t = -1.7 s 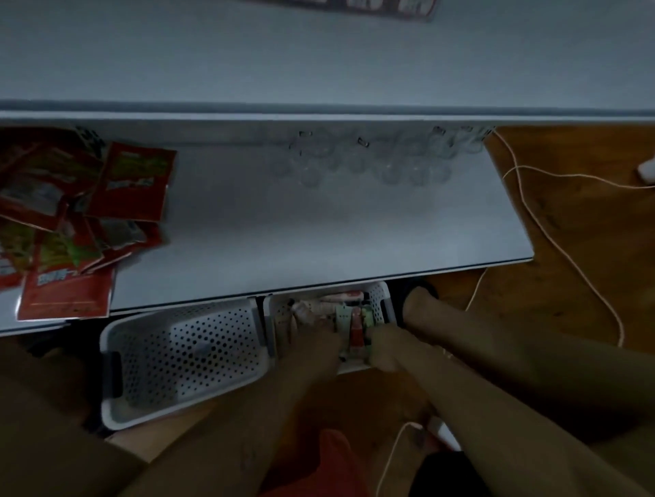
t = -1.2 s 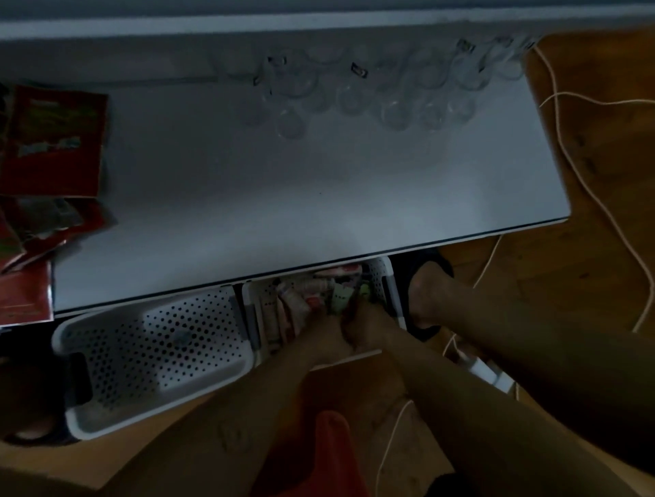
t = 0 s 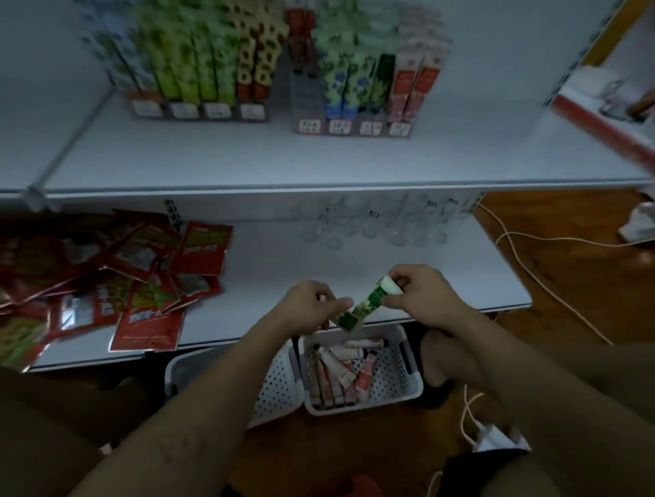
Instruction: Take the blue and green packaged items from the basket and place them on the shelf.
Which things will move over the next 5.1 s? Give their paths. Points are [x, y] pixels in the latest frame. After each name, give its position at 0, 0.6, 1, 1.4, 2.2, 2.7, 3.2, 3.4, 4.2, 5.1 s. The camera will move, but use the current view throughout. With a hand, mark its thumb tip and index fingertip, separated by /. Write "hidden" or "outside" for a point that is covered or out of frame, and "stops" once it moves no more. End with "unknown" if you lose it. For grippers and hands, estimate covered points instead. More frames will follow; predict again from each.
green hand cream tube: [377, 296] [417, 111] [406, 49] [385, 80] [384, 79] [384, 77] [382, 80] [382, 76] [386, 76] hidden
green hand cream tube: [349, 319] [348, 135] [356, 33] [384, 31] outside outside [371, 3] [345, 10] [364, 36] [366, 80]
left hand: [352, 297]/[336, 310] [344, 108]/[346, 139] [386, 39]/[378, 33] [408, 38]/[391, 9] outside outside outside [367, 1]/outside [391, 29]/[363, 12] [385, 84]/[376, 55]
right hand: [381, 298]/[383, 289] [424, 83]/[434, 97] [410, 17]/[416, 20] [399, 41]/[392, 31] [389, 39]/[384, 29] [396, 38]/[393, 33] [397, 41]/[396, 34] [401, 50]/[396, 41] [387, 57]/[389, 43] [391, 77]/[387, 67]

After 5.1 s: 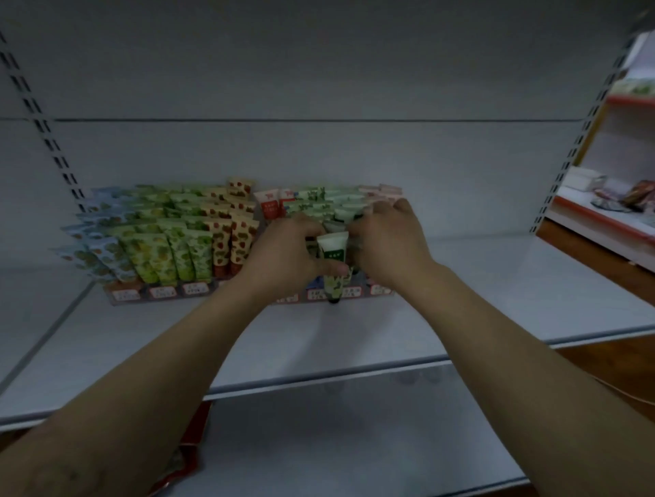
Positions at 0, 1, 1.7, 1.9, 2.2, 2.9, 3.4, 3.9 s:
green hand cream tube: hidden [383, 192] [360, 232] [360, 237] [355, 252] [350, 267] [372, 276] [372, 276]
green hand cream tube: [334, 262] [349, 256] [347, 261] [345, 261] [343, 261] [341, 264] [357, 273] [357, 273]
left hand: [351, 272]/[336, 251] [358, 245]/[353, 233] [339, 239]/[339, 242] [338, 240]/[336, 243] [337, 238]/[336, 239] [337, 239]/[336, 237] [323, 253]/[317, 239] [324, 250]/[317, 244]
right hand: [360, 252]/[356, 243] [382, 180]/[386, 173] [358, 216]/[345, 191] [357, 221]/[348, 204] [367, 230]/[354, 219] [364, 238]/[364, 237] [370, 236]/[363, 232] [375, 237]/[367, 236]

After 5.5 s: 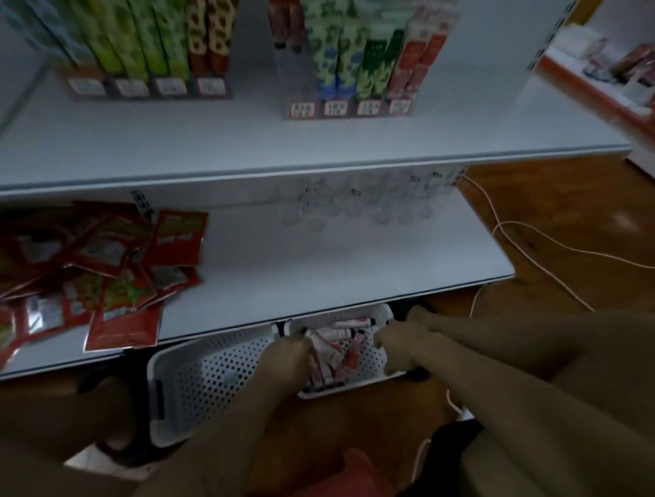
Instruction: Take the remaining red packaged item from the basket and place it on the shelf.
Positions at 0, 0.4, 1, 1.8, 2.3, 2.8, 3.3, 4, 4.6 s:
red and pink hand cream tube: [354, 351] [354, 351] [360, 340] [346, 308] [348, 209] [320, 44] outside outside outside
red and pink hand cream tube: [324, 348] [324, 348] [320, 340] [326, 309] [325, 178] [282, 4] outside outside outside

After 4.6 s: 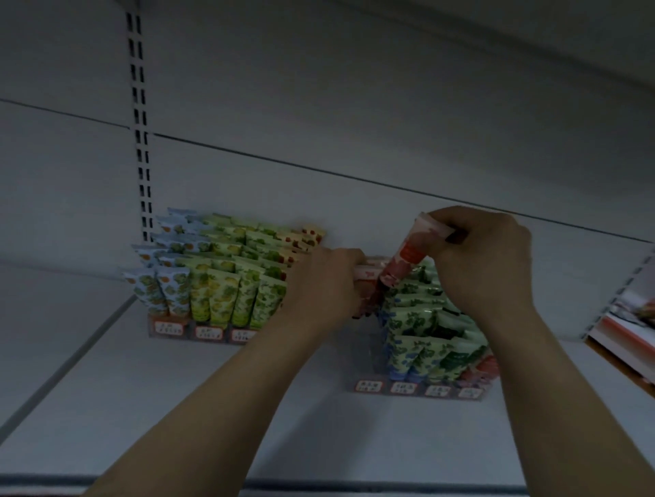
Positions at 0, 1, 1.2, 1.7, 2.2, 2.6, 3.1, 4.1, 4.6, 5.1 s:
red and pink hand cream tube: [411, 251] [380, 291] stops
left hand: [368, 277]/[367, 269] [356, 282]/[355, 267] [356, 284]/[355, 272] [363, 284]/[363, 283] [368, 289]/[365, 282] [370, 292]/[374, 271] [397, 391]/[386, 337] outside unknown
right hand: [419, 229]/[417, 218] [375, 266]/[375, 266] [374, 269]/[376, 268] [385, 274]/[380, 284] [392, 274]/[394, 285] [388, 278]/[377, 276] [425, 427]/[444, 350] outside unknown

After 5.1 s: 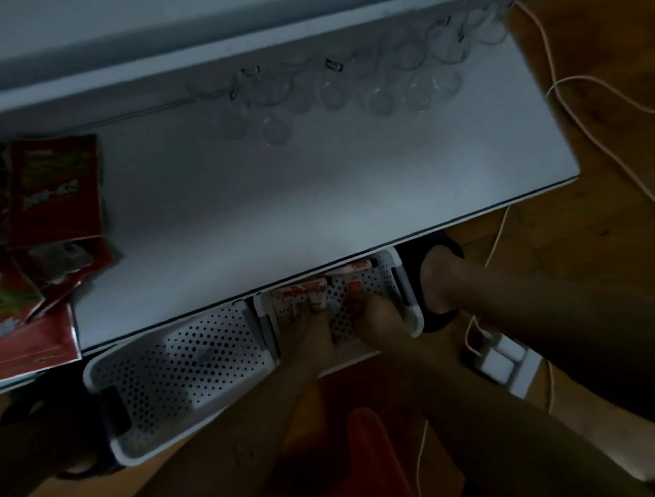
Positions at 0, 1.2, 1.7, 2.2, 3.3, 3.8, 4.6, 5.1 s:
red and pink hand cream tube: [355, 295] [297, 296] hidden hidden hidden hidden hidden hidden
red and pink hand cream tube: [318, 304] [271, 287] hidden hidden hidden hidden hidden hidden
left hand: [335, 329]/[334, 317] [272, 313]/[256, 315] unknown
right hand: [355, 310]/[350, 301] [291, 323]/[268, 285] unknown

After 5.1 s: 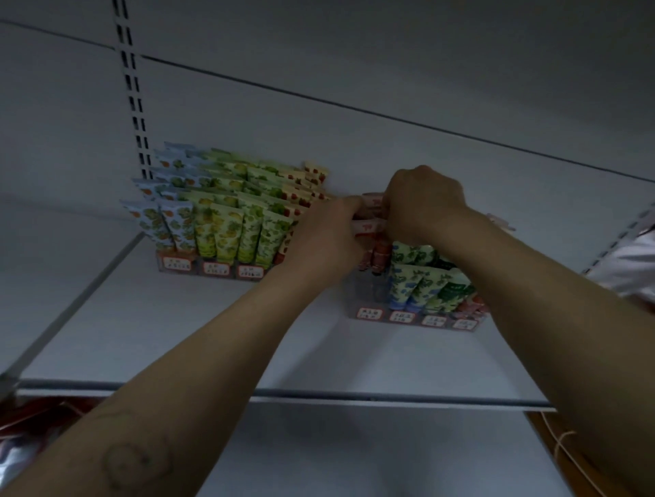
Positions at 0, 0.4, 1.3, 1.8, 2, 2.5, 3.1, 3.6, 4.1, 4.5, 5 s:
left hand: [369, 236]/[373, 217] [368, 236]/[372, 229] [379, 243]/[387, 230] [375, 237]/[390, 220] [373, 243]/[388, 218] [390, 324]/[388, 275] outside outside outside outside outside
right hand: [390, 219]/[403, 214] [381, 222]/[393, 215] [387, 220]/[397, 213] [393, 220]/[401, 215] [388, 221]/[394, 221] [409, 364]/[440, 293] outside outside outside outside outside

